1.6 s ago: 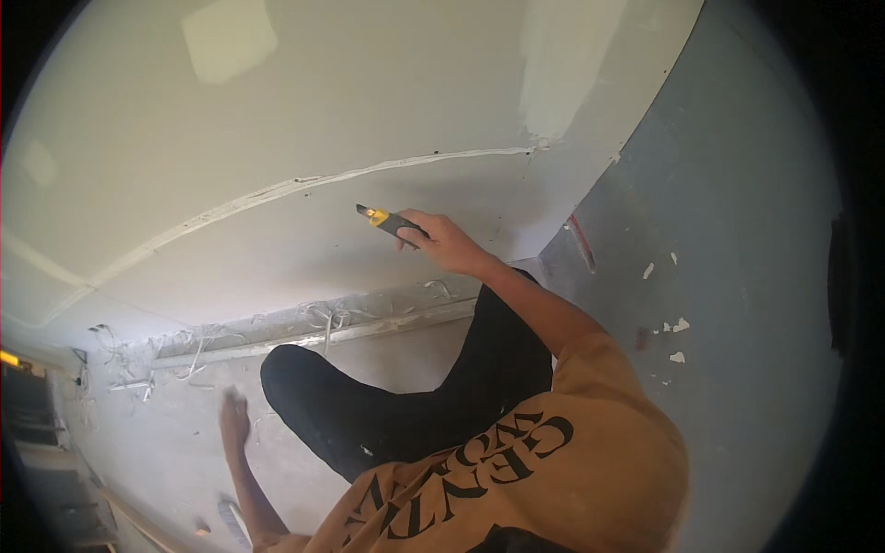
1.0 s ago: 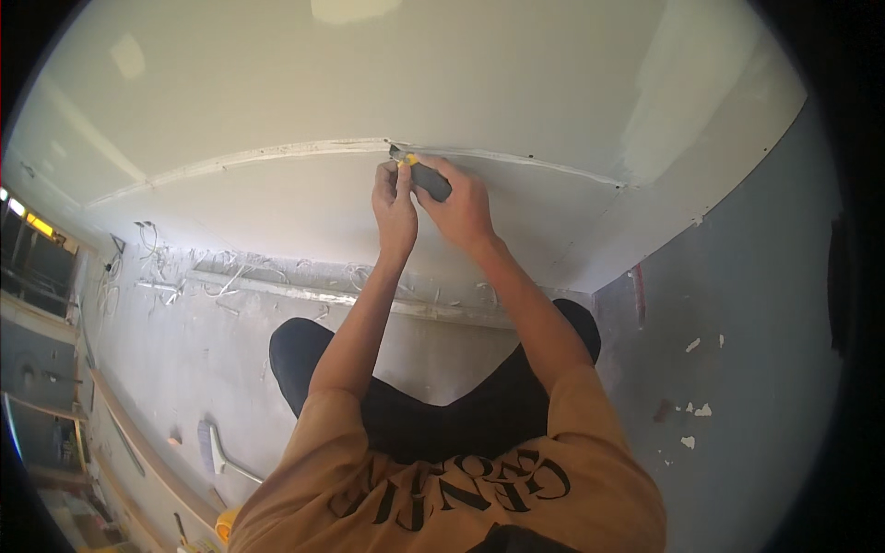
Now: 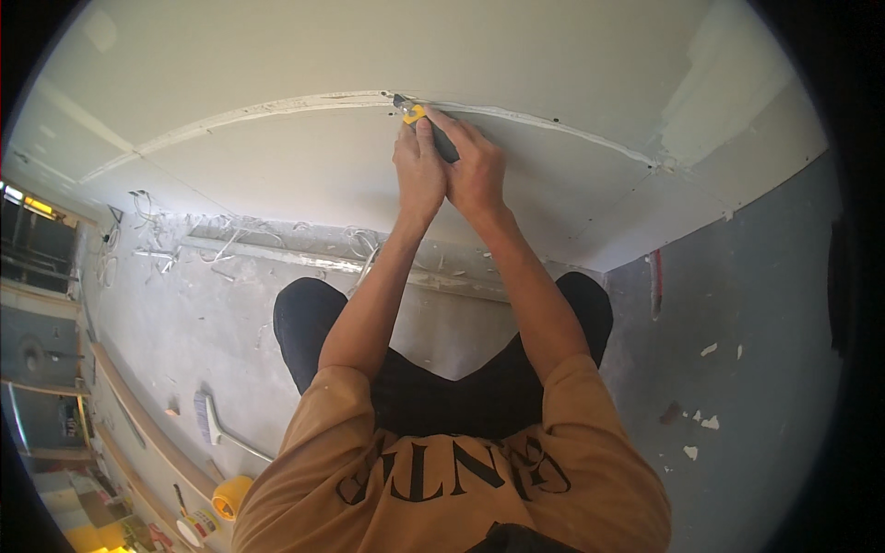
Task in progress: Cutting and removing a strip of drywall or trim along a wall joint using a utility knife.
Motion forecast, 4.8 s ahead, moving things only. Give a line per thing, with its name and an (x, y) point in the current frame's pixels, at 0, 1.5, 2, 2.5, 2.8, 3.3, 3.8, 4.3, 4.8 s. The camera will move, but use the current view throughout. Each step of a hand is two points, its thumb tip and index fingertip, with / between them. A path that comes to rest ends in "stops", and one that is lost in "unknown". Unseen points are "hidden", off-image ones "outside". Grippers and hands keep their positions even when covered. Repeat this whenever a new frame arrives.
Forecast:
yellow and black utility knife: (427, 127) (535, 144) (582, 159) (600, 167) (640, 184) (663, 205) (642, 264) (612, 223) (431, 79)
left hand: (421, 119)/(432, 116) (535, 135)/(533, 138) (584, 153)/(575, 151) (600, 156)/(590, 153) (639, 176)/(623, 167) (669, 206)/(654, 199) (596, 155)/(610, 152) (389, 222)/(388, 201) (400, 107)/(392, 107)
right hand: (428, 141)/(432, 106) (538, 162)/(549, 127) (582, 177)/(597, 145) (600, 181)/(618, 152) (634, 194)/(653, 168) (656, 219)/(675, 197) (632, 268)/(636, 254) (611, 231)/(615, 215) (465, 80)/(430, 74)

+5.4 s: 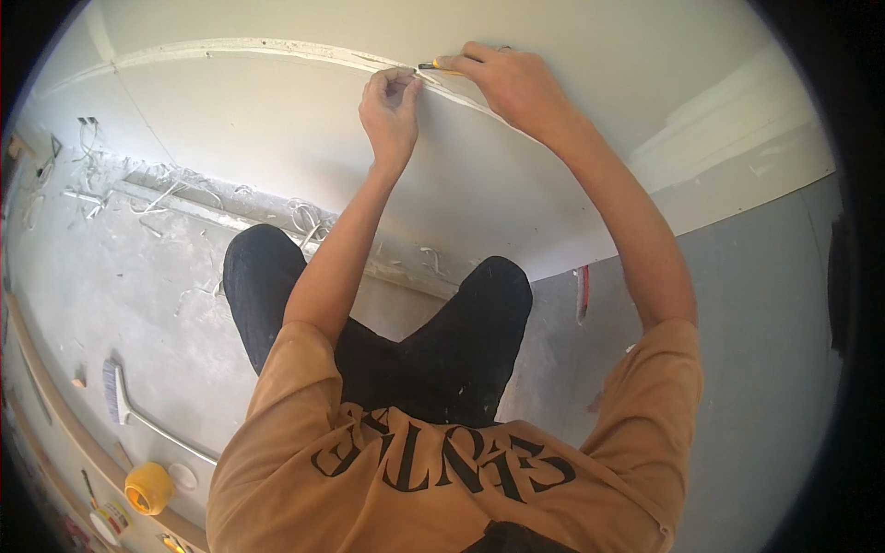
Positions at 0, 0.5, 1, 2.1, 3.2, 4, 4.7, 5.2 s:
yellow and black utility knife: (448, 66) (508, 93) (559, 124) (607, 187) (573, 234) (411, 184) (462, 154) (435, 119)
left hand: (416, 80)/(409, 76) (447, 91)/(440, 77) (480, 115)/(480, 103) (395, 185)/(394, 180) (471, 148)/(500, 110) (364, 192)/(357, 165) (405, 140)/(399, 140) (423, 108)/(419, 115)
right hand: (478, 74)/(449, 62) (538, 100)/(508, 87) (586, 134)/(557, 117) (609, 196)/(601, 172) (579, 250)/(583, 234) (411, 205)/(414, 174) (466, 159)/(460, 155) (428, 127)/(440, 120)

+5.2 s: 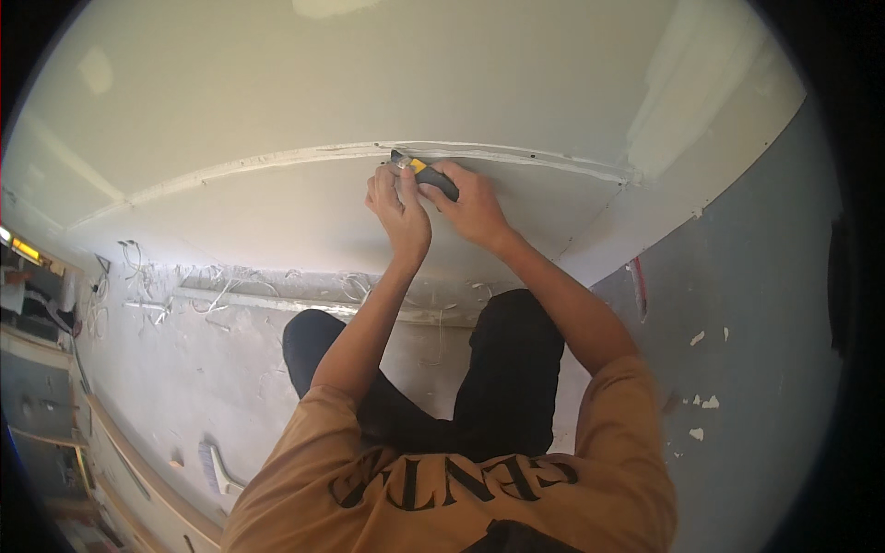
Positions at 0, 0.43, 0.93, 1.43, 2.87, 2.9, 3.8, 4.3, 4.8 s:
yellow and black utility knife: (426, 174) (420, 172) (437, 173) (471, 175) (545, 185) (545, 185) (575, 204) (457, 137) (424, 130)
left hand: (409, 170)/(410, 175) (401, 168)/(404, 172) (419, 166)/(420, 170) (457, 169)/(454, 171) (535, 181)/(526, 180) (536, 180)/(526, 179) (471, 160)/(471, 145) (462, 250)/(460, 250) (391, 161)/(388, 158)
right hand: (421, 187)/(431, 173) (416, 185)/(424, 173) (433, 183)/(442, 175) (465, 185)/(474, 177) (539, 196)/(543, 189) (539, 195)/(545, 188) (566, 215)/(578, 191) (502, 143)/(464, 126) (448, 127)/(422, 127)

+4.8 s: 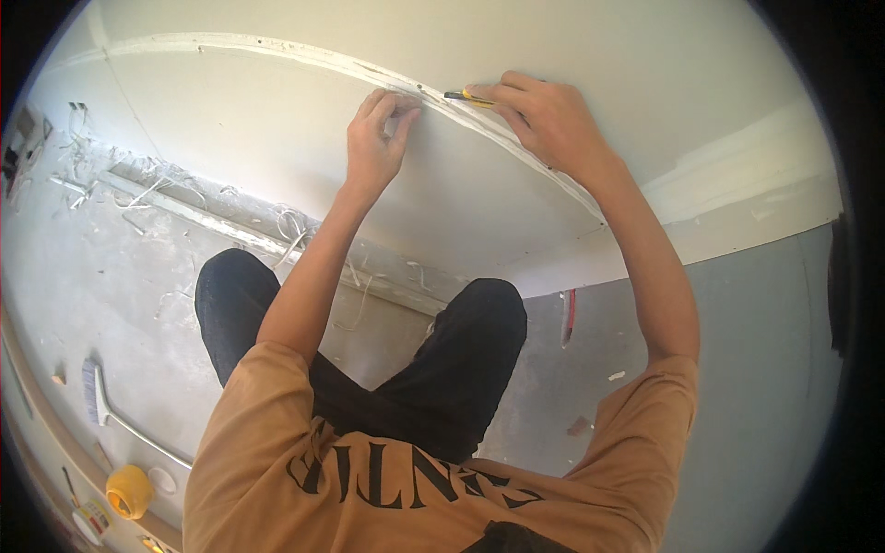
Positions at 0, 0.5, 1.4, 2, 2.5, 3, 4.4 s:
yellow and black utility knife: (476, 98) (472, 99) (492, 112) (522, 127) (489, 112) (498, 111) (530, 137)
left hand: (415, 110)/(413, 106) (423, 101)/(432, 90) (431, 118)/(466, 105) (450, 119)/(460, 103) (406, 120)/(421, 104) (438, 134)/(475, 108) (488, 163)/(509, 132)
right hand: (501, 108)/(475, 94) (503, 108)/(474, 93) (513, 120)/(478, 104) (543, 137)/(517, 119) (518, 122)/(491, 109) (530, 121)/(501, 108) (560, 152)/(531, 133)

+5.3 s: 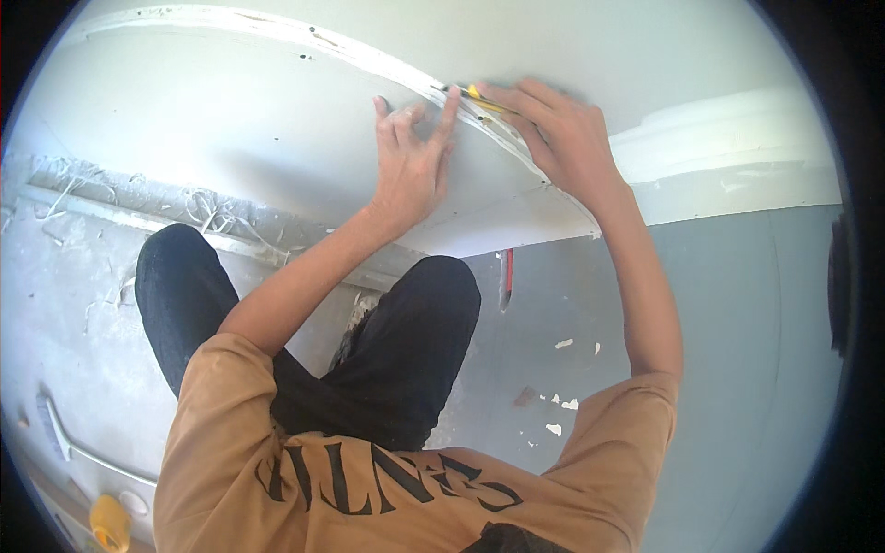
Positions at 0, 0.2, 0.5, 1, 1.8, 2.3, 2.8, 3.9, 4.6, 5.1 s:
yellow and black utility knife: (485, 100) (476, 88) (478, 91) (489, 99) (519, 121) (567, 176) (524, 233) (247, 121) (115, 63) (118, 50)
left hand: (445, 146)/(464, 97) (442, 143)/(444, 82) (447, 143)/(443, 80) (455, 146)/(461, 88) (463, 155)/(498, 115) (451, 152)/(468, 125) (438, 166)/(442, 158) (120, 72)/(126, 67) (105, 58)/(116, 55) (108, 49)/(121, 46)
right hand: (515, 120)/(486, 93) (501, 105)/(475, 82) (499, 105)/(474, 82) (521, 119)/(485, 89) (543, 140)/(516, 113) (567, 188)/(571, 159) (527, 247)/(529, 231) (245, 121)/(233, 113) (110, 65)/(113, 66) (114, 56)/(115, 62)

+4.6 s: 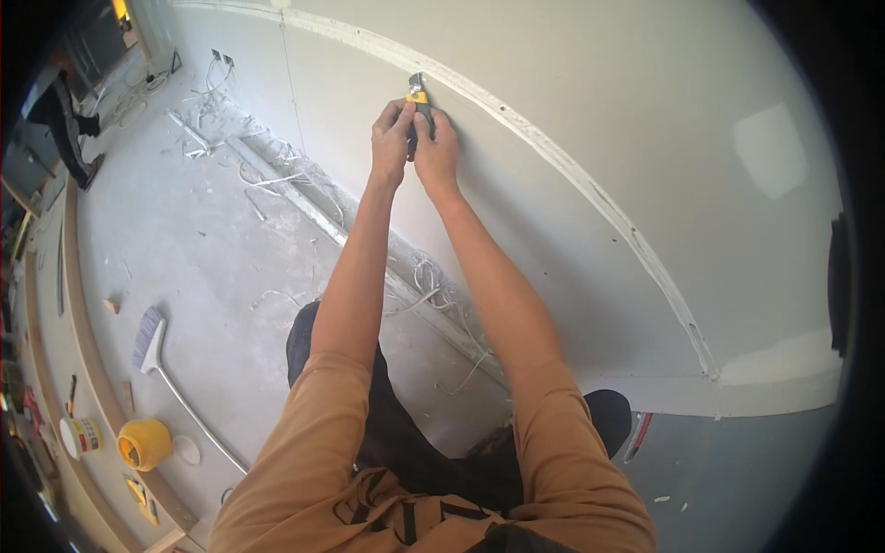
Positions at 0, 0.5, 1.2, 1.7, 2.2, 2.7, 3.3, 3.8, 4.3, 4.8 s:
yellow and black utility knife: (418, 113) (424, 103) (450, 121) (437, 108) (442, 117) (462, 131) (488, 155) (500, 164) (524, 184) (541, 210)
left hand: (409, 101)/(418, 105) (416, 95)/(425, 100) (442, 115)/(450, 121) (426, 102)/(437, 110) (436, 110)/(444, 117) (454, 121)/(460, 129) (481, 147)/(482, 152) (496, 157)/(496, 163) (523, 181)/(515, 182) (474, 128)/(481, 115)
right hand: (416, 113)/(413, 114) (424, 108)/(417, 112) (452, 126)/(450, 126) (438, 116)/(439, 115) (448, 125)/(447, 125) (465, 139)/(464, 137) (495, 164)/(492, 161) (504, 174)/(505, 170) (530, 198)/(526, 191) (540, 217)/(531, 213)

